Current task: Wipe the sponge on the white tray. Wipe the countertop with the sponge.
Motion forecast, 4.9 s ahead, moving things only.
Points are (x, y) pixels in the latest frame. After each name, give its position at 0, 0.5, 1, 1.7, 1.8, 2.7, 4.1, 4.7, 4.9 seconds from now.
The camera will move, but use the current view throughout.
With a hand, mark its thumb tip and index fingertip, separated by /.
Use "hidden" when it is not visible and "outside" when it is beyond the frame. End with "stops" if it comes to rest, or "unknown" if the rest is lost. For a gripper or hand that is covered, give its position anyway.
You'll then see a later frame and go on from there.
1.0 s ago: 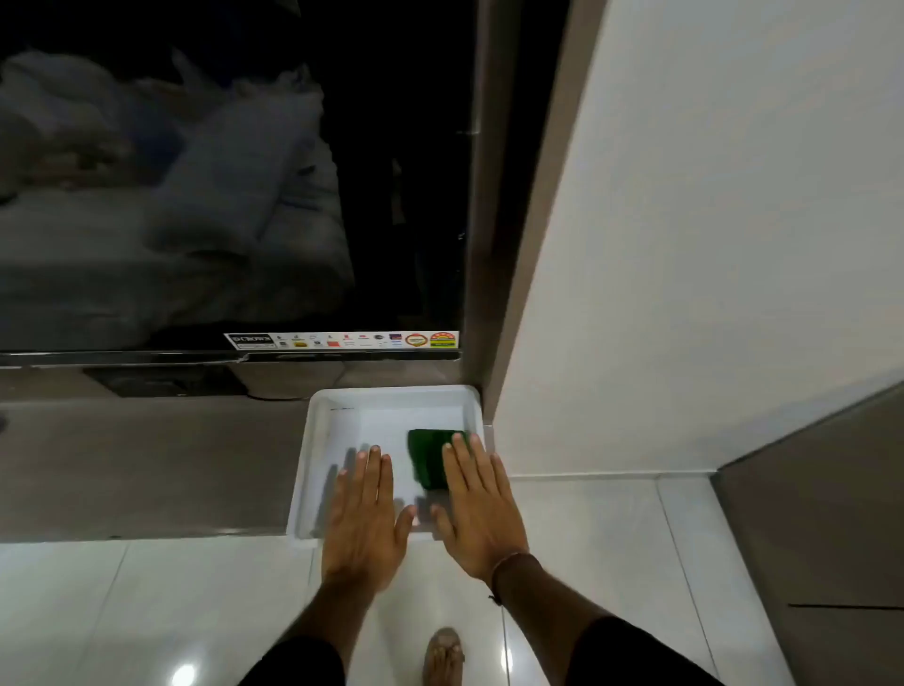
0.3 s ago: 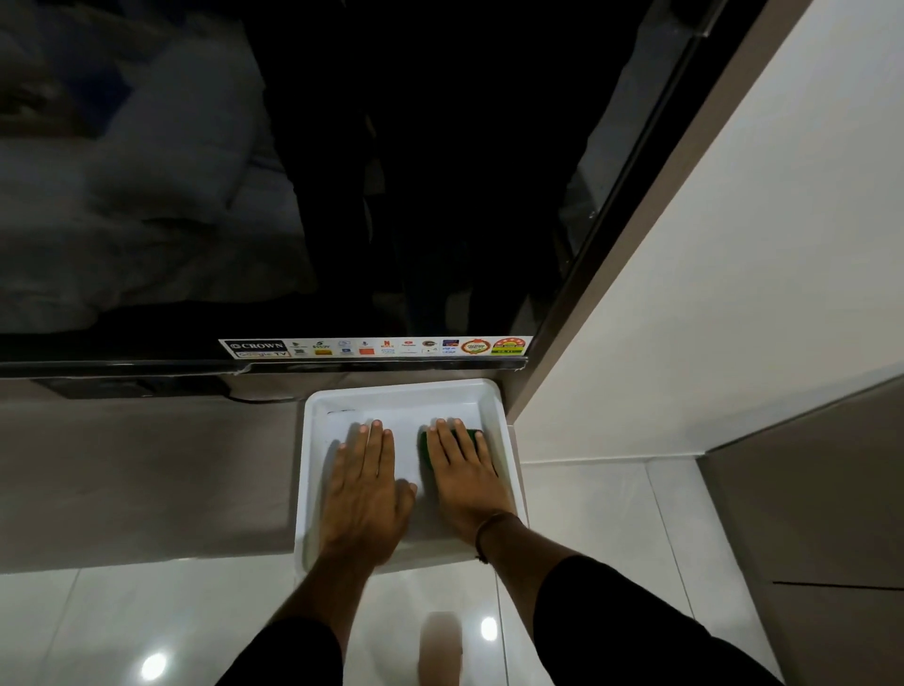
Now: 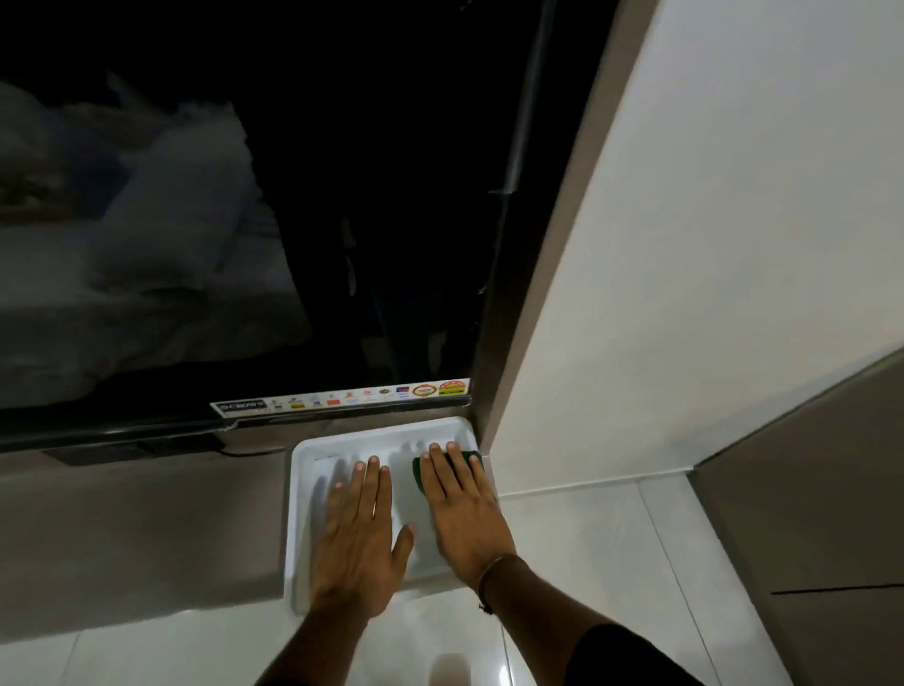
green sponge: (445, 475) (771, 522) outside outside outside outside outside outside outside
left hand: (413, 520)/(382, 465) (739, 545)/(673, 488) outside outside outside outside outside stops
right hand: (431, 506)/(429, 449) (777, 556)/(782, 486) outside outside outside outside outside outside outside

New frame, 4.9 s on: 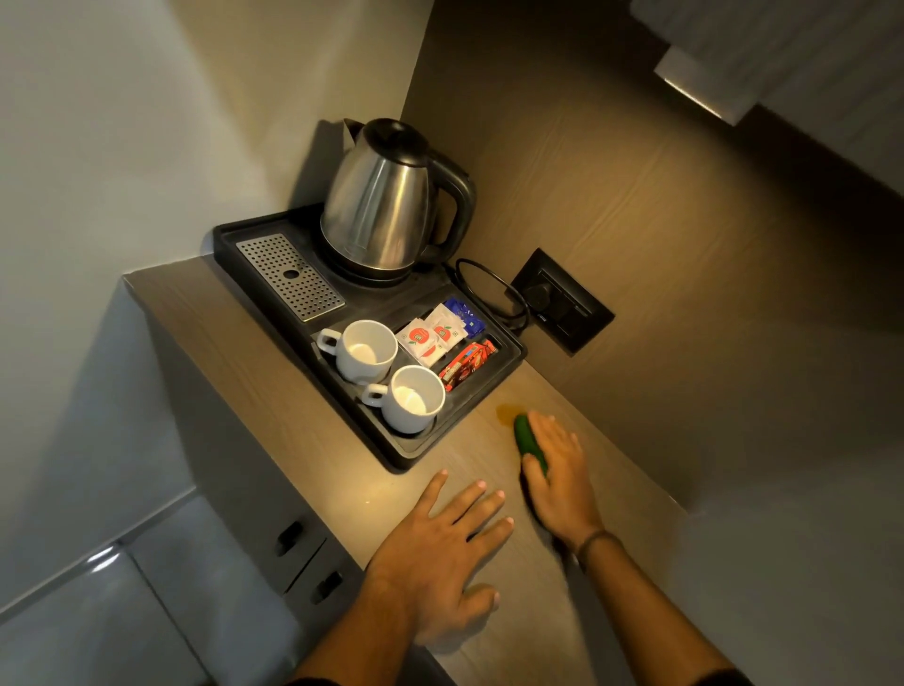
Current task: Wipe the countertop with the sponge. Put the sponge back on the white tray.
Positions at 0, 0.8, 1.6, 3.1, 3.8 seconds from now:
green sponge: (535, 444) (515, 449) (552, 501) outside hidden
left hand: (502, 585)/(515, 512) (502, 584)/(513, 510) (500, 580)/(513, 508) outside/(193, 655) unknown
right hand: (531, 464)/(533, 422) (521, 460)/(514, 416) (558, 510)/(557, 464) outside unknown

